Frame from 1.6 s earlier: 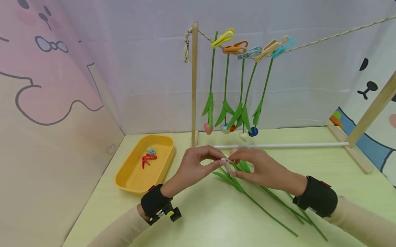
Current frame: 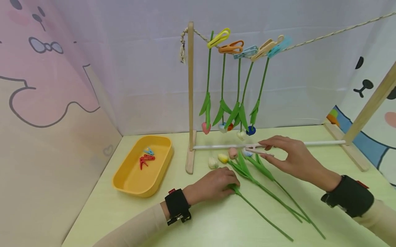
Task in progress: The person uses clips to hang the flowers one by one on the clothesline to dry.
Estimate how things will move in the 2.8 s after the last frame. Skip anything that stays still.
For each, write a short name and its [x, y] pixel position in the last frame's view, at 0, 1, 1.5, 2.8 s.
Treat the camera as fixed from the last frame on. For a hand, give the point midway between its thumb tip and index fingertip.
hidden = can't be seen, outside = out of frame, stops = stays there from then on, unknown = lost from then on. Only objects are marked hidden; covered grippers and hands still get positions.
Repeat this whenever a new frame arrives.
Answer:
pale pink clothespin: [255, 148] [274, 136] [285, 111] [311, 36]
white tulip: [239, 194] [239, 184] [253, 161] [267, 108]
left hand: [236, 191] [234, 183] [243, 167] [264, 114]
right hand: [262, 152] [280, 137] [295, 112] [330, 25]

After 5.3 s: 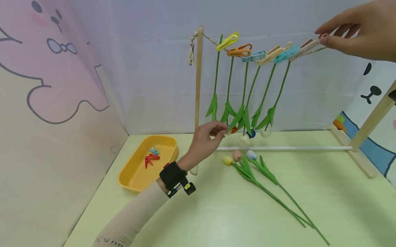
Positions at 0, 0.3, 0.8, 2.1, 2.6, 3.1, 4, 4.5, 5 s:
red clothespin: [147, 162] [147, 162] hidden [149, 168] [150, 171] [152, 163] [211, 171] [228, 177] [242, 168]

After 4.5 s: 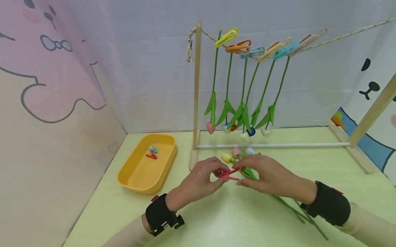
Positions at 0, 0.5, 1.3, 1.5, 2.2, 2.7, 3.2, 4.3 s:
red clothespin: [228, 175] [242, 165] [262, 155] [265, 155] [274, 149] [286, 134] [303, 116] [341, 33]
yellow tulip: [254, 179] [254, 179] [255, 180] [256, 181] [252, 183] [258, 168] [265, 150] [289, 105]
left hand: [228, 178] [232, 174] [251, 179] [250, 182] [249, 183] [255, 171] [265, 153] [288, 107]
right hand: [235, 177] [248, 167] [267, 158] [270, 158] [281, 153] [293, 137] [315, 117] [357, 21]

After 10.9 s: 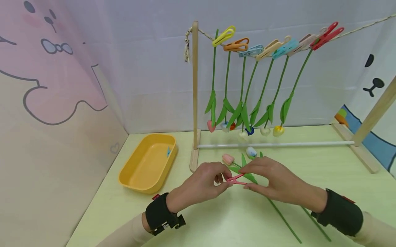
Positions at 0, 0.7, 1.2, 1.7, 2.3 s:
red clothespin: [236, 180] [259, 170] [271, 164] [276, 164] [277, 161]
pale pink tulip: [257, 183] [257, 183] [256, 183] [250, 191] [248, 193]
left hand: [230, 184] [242, 183] [255, 184] [249, 187] [246, 193]
right hand: [241, 182] [263, 171] [278, 166] [283, 166] [285, 164]

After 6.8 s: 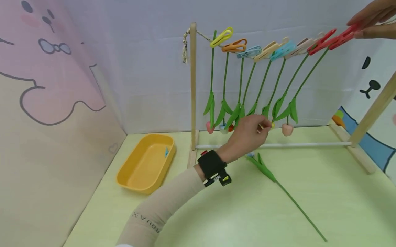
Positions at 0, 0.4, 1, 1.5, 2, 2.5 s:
left hand: [270, 129] [213, 138] [173, 144] [164, 141] [165, 149] [164, 153]

